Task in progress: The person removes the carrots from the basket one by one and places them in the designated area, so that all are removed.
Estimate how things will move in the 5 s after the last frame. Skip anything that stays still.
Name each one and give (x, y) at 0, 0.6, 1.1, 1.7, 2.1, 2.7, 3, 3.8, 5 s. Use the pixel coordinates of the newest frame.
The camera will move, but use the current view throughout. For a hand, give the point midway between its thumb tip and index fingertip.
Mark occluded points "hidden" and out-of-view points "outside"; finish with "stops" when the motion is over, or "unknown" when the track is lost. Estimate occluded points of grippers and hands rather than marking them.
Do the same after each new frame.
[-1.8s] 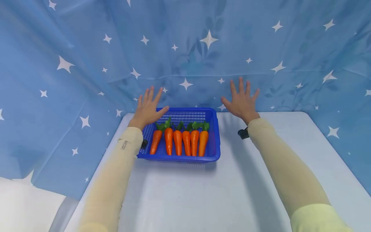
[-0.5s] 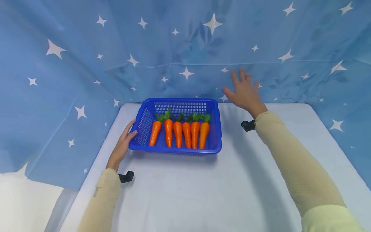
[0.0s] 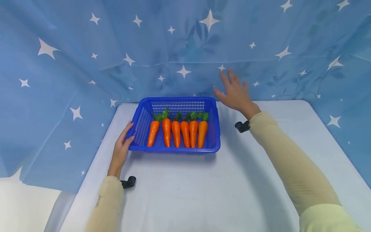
light orange toy carrot: (202, 131) (202, 131) (202, 131) (202, 131) (202, 131) (202, 131) (203, 135) (204, 134) (220, 110)
left hand: (135, 129) (135, 133) (135, 133) (135, 133) (135, 134) stops
right hand: (221, 80) (197, 93) (199, 112) (201, 124) (201, 126) (200, 127) (200, 126) (202, 123) (220, 97)

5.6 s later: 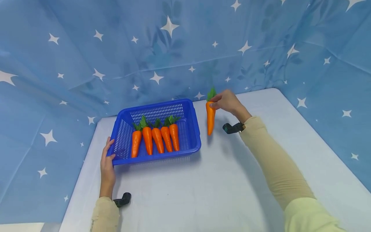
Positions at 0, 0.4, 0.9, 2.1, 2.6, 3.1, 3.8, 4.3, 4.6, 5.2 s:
light orange toy carrot: (211, 114) (207, 127) (205, 129) (209, 128) stops
right hand: (213, 104) (209, 117) (206, 118) (219, 102) (208, 87) (188, 87) (172, 111) (171, 126) (171, 127) (172, 130)

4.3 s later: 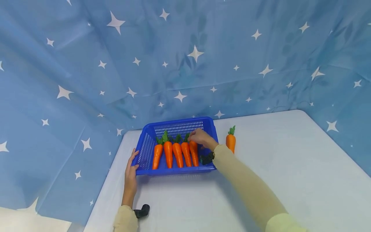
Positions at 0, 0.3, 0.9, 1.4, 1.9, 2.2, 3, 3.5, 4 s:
orange toy carrot: (194, 151) (194, 151) (193, 153) (196, 152) (195, 150) (195, 145) (211, 131) (235, 129) (243, 138)
right hand: (191, 139) (192, 141) (192, 144) (195, 142) (194, 138) (194, 134) (210, 120) (235, 117) (245, 127)

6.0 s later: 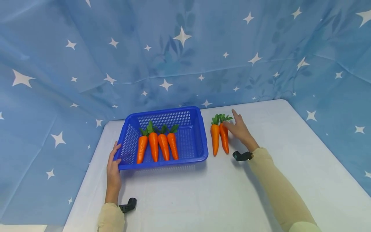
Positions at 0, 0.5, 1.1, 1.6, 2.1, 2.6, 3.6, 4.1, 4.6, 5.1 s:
right hand: (232, 116) (233, 107) (225, 95) (213, 89) (198, 87) (185, 92) (172, 112) (170, 124) (169, 131) (169, 135)

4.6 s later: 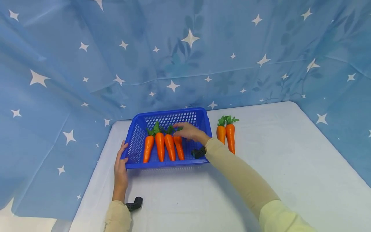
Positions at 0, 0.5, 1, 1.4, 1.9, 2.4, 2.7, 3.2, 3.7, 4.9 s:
orange toy carrot: (179, 145) (179, 145) (180, 146) (181, 144) (182, 142) (180, 138) (178, 135) (183, 131) (193, 126) (232, 128)
right hand: (175, 131) (175, 135) (175, 138) (177, 138) (179, 136) (178, 129) (178, 126) (182, 121) (193, 115) (233, 114)

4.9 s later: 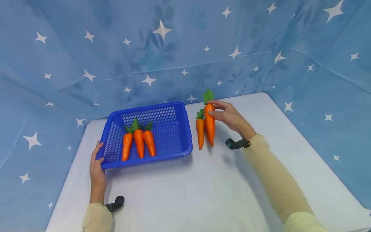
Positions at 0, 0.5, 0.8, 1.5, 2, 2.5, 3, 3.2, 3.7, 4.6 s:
orange toy carrot: (210, 121) (221, 123) (221, 125) (219, 129) (219, 129) (217, 129) stops
right hand: (211, 107) (222, 112) (223, 115) (221, 119) (221, 119) (220, 117) (224, 104) (224, 96) (202, 91) (167, 88)

